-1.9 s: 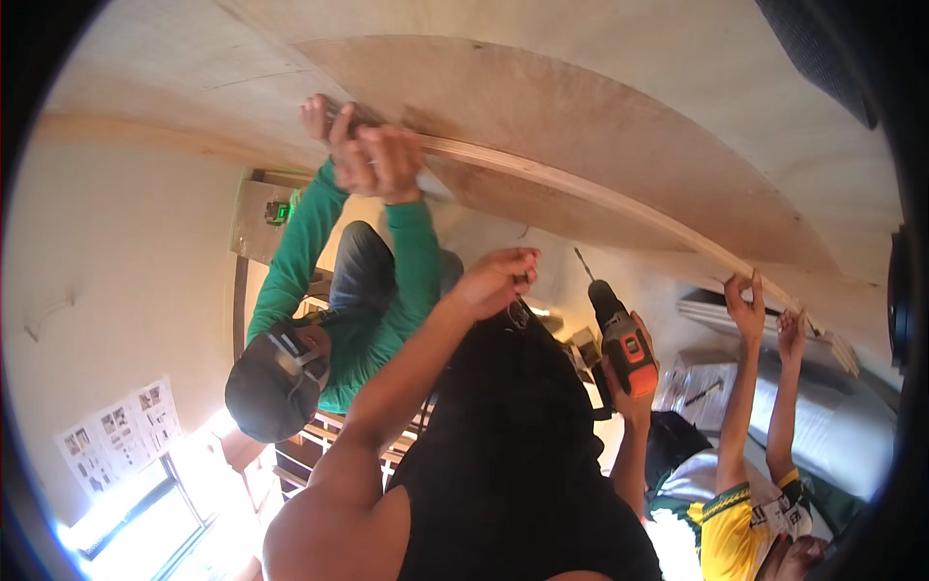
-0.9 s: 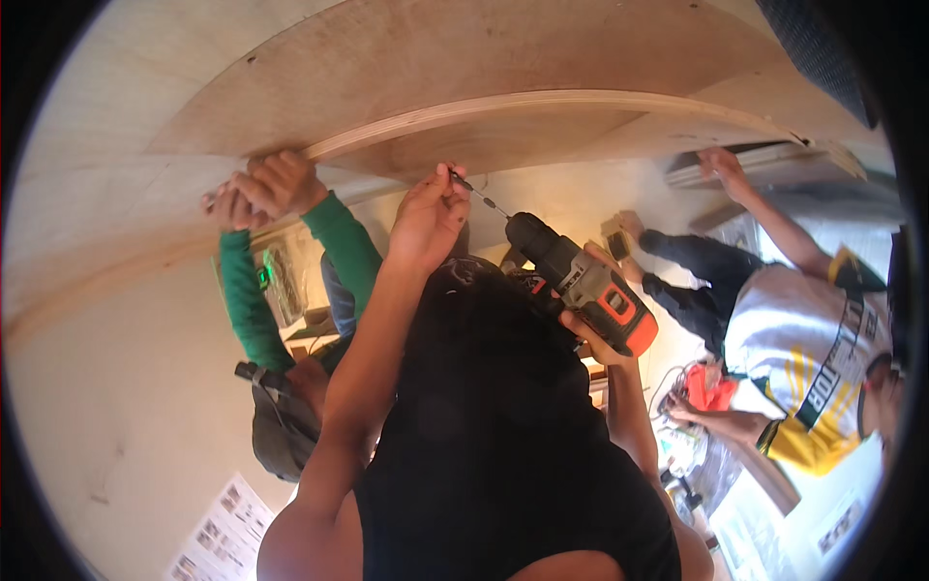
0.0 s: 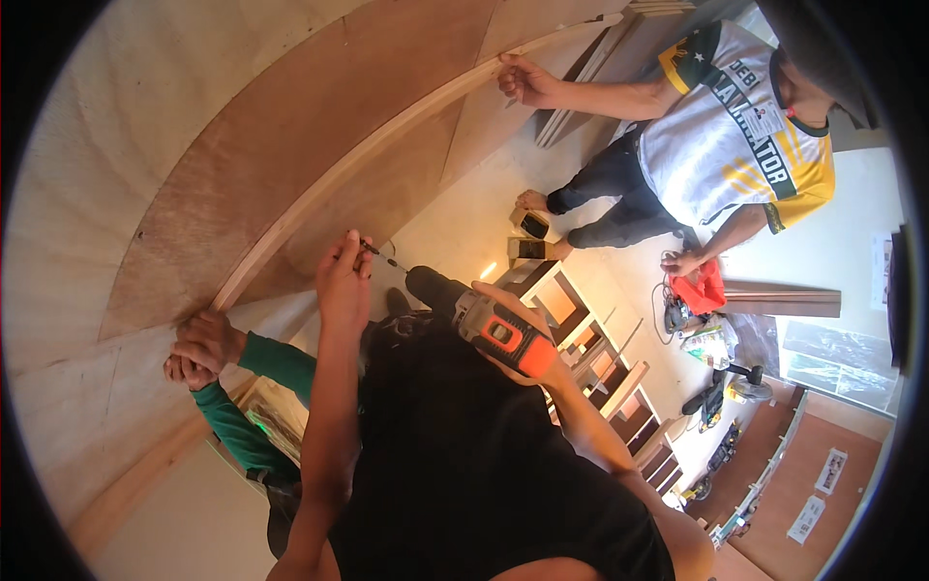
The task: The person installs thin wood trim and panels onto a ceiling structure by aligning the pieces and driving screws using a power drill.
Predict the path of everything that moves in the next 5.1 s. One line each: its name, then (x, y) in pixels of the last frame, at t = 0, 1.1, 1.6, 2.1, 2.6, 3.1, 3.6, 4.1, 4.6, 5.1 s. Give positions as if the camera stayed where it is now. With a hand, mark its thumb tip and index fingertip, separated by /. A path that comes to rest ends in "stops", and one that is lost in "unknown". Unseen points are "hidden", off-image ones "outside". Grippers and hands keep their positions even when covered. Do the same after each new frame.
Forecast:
orange and black cordless drill: (486, 322) (561, 263) (546, 183) (540, 170) (535, 162) (536, 171) (539, 175) (538, 169) (537, 189) (517, 183)
black screw: (369, 248) (449, 169) (447, 114) (450, 99) (450, 91) (451, 98) (455, 93) (451, 93) (440, 120) (439, 93)
left hand: (351, 235)/(357, 237) (412, 189)/(421, 190) (508, 131)/(509, 141) (510, 115)/(506, 123) (514, 121)/(509, 132) (519, 131)/(510, 147) (438, 104)/(447, 121) (384, 114)/(390, 129) (368, 133)/(374, 150) (356, 123)/(378, 141)
right hand: (487, 343)/(481, 283) (538, 286)/(539, 252) (525, 203)/(528, 189) (515, 183)/(510, 180) (513, 173)/(506, 173) (514, 183)/(510, 181) (516, 187)/(511, 185) (519, 181)/(516, 177) (520, 208)/(516, 189) (500, 199)/(506, 155)

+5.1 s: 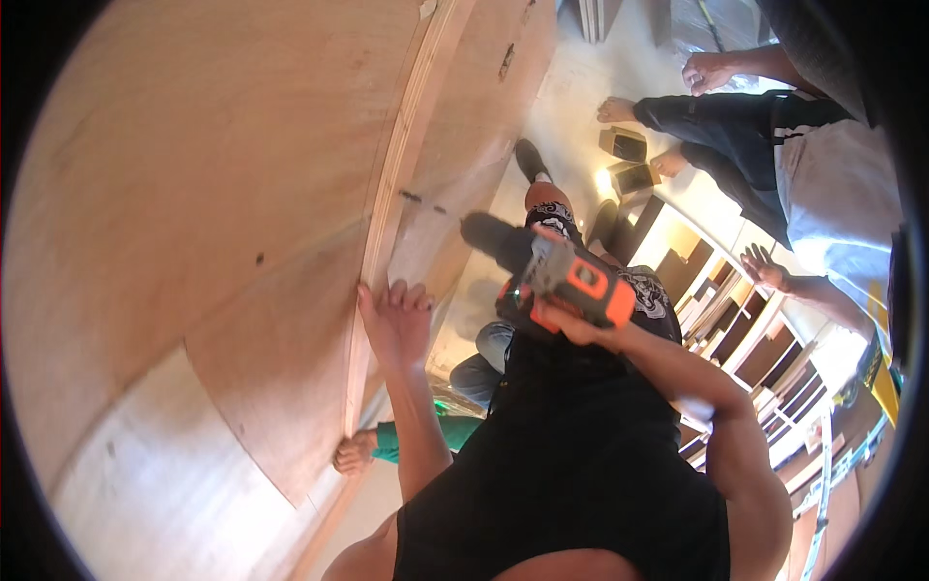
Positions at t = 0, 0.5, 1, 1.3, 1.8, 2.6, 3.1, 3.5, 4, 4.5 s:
orange and black cordless drill: (560, 276) (589, 247) (678, 256) (693, 259) (674, 236) (658, 297) (704, 316) (756, 276) (748, 211) (757, 172)
black screw: (409, 196) (429, 181) (556, 153) (575, 151) (520, 214) (494, 307) (521, 267) (604, 213) (597, 104) (576, 50)
left hand: (356, 290)/(389, 286) (368, 229)/(401, 220) (383, 187)/(402, 199) (393, 180)/(408, 179) (453, 290)/(460, 286) (492, 316)/(500, 307) (482, 260)/(500, 249) (561, 201)/(572, 194) (564, 95)/(574, 90) (558, 48)/(573, 49)
right hand: (544, 307)/(535, 238) (585, 275)/(572, 232) (668, 281)/(662, 268) (680, 286)/(678, 268) (675, 280)/(656, 247) (667, 330)/(638, 270) (688, 353)/(690, 274) (743, 314)/(741, 227) (730, 246)/(730, 205) (737, 204)/(736, 159)

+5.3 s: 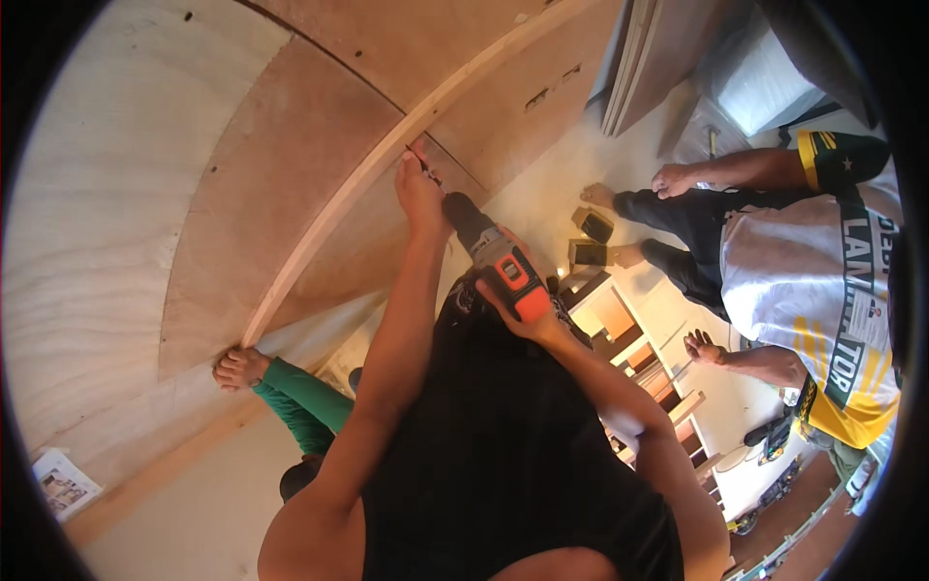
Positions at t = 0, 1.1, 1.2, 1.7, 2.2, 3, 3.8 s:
orange and black cordless drill: (501, 266) (505, 249) (507, 244) (517, 226) (521, 221) (506, 211) (505, 210)
left hand: (404, 153)/(425, 157) (398, 151)/(416, 153) (400, 153)/(419, 150) (414, 148)/(430, 145) (393, 154)/(402, 158) (425, 141)/(448, 146) (381, 132)/(392, 133)
right hand: (482, 283)/(500, 226) (497, 277)/(500, 228) (500, 276)/(501, 230) (511, 259)/(511, 213) (504, 247)/(506, 216) (478, 234)/(489, 206) (479, 225)/(487, 208)

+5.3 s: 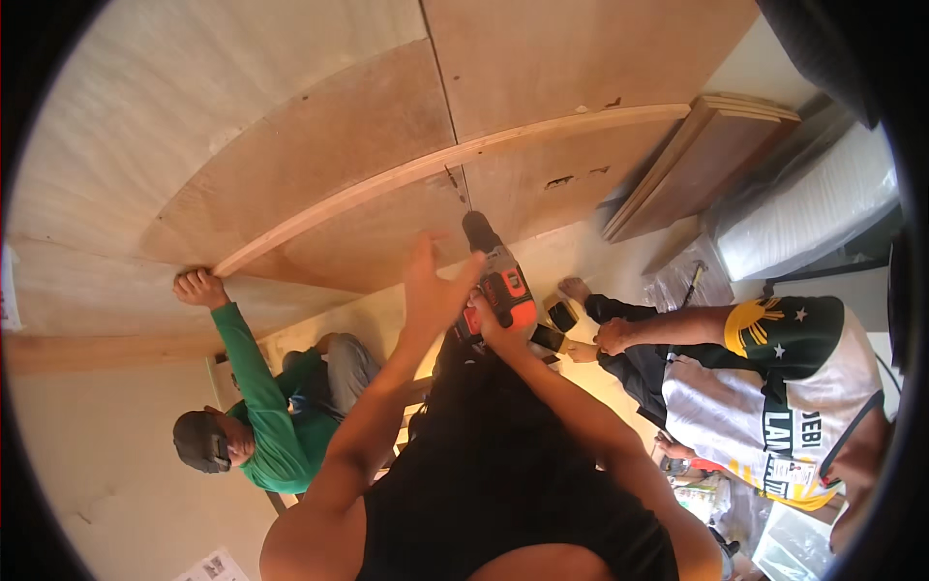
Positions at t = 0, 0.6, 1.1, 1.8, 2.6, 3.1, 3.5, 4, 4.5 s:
orange and black cordless drill: (499, 283) (486, 281) (488, 283) (484, 289) (490, 286) (484, 286) (485, 288) (474, 250) (462, 266)
black screw: (450, 177) (438, 175) (435, 177) (438, 180) (447, 187) (441, 184) (445, 190) (439, 163) (431, 173)
left hand: (473, 257)/(448, 242) (497, 262)/(494, 265) (487, 253)/(491, 257) (490, 265)/(457, 251) (521, 334)/(511, 307) (518, 339)/(513, 301) (515, 335)/(510, 300) (505, 297)/(497, 260) (495, 307)/(485, 287)
right hand: (470, 298)/(479, 272) (469, 301)/(493, 253) (472, 292)/(496, 243) (472, 304)/(494, 252) (484, 301)/(491, 267) (474, 305)/(494, 258) (477, 306)/(491, 258) (464, 275)/(481, 221) (463, 282)/(475, 234)

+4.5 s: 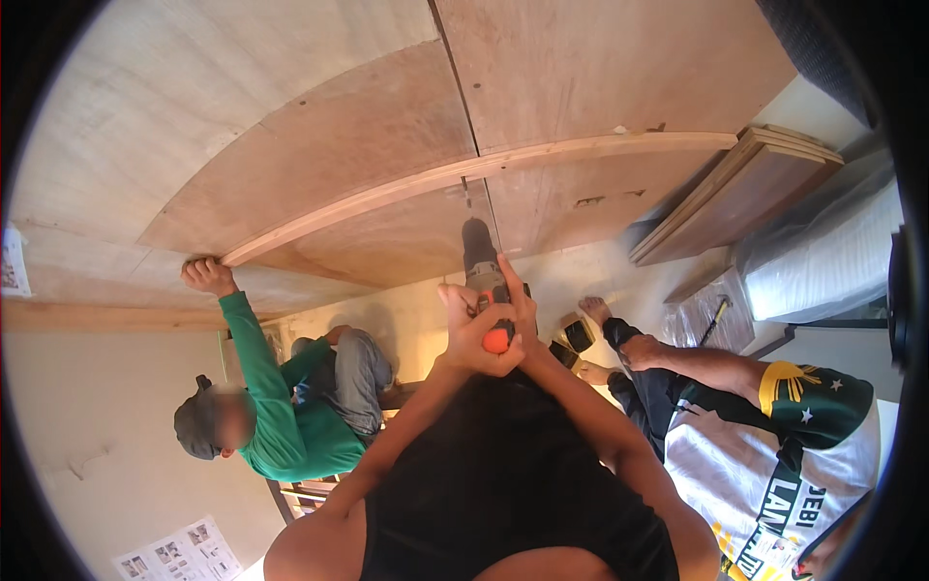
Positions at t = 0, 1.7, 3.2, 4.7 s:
orange and black cordless drill: (488, 290) (534, 374) (607, 369) (421, 314)
left hand: (518, 340)/(511, 319) (373, 205)/(377, 225) (465, 284)/(466, 288) (396, 204)/(407, 206)
right hand: (486, 305)/(506, 256) (534, 393)/(546, 363) (609, 389)/(611, 364) (438, 326)/(427, 275)

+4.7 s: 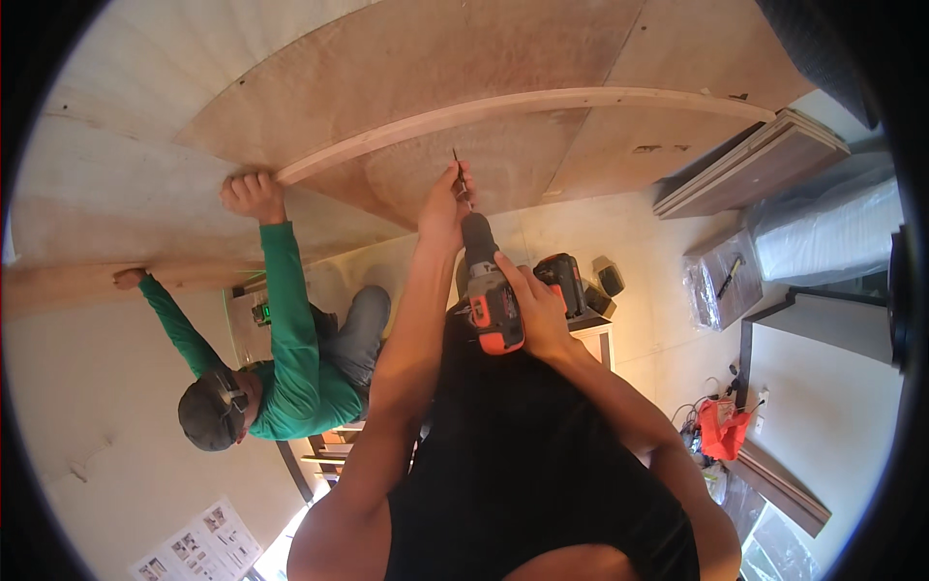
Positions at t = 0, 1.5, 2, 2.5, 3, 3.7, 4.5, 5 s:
orange and black cordless drill: (492, 295) (473, 264) (473, 266) (479, 267) (474, 269) (473, 259) (473, 268) (469, 268)
black screw: (457, 161) (439, 140) (435, 135) (439, 133) (442, 134) (445, 138) (440, 141) (438, 145)
left hand: (451, 162)/(464, 165) (431, 141)/(442, 141) (434, 140)/(449, 142) (441, 137)/(448, 141) (448, 147)/(460, 150) (513, 295)/(469, 275) (509, 295)/(455, 269) (503, 293)/(452, 266)
right hand: (508, 305)/(503, 253) (484, 278)/(481, 224) (484, 274)/(483, 225) (490, 270)/(487, 225) (486, 271)/(483, 226) (484, 273)/(482, 227) (488, 274)/(481, 233) (480, 282)/(477, 236)

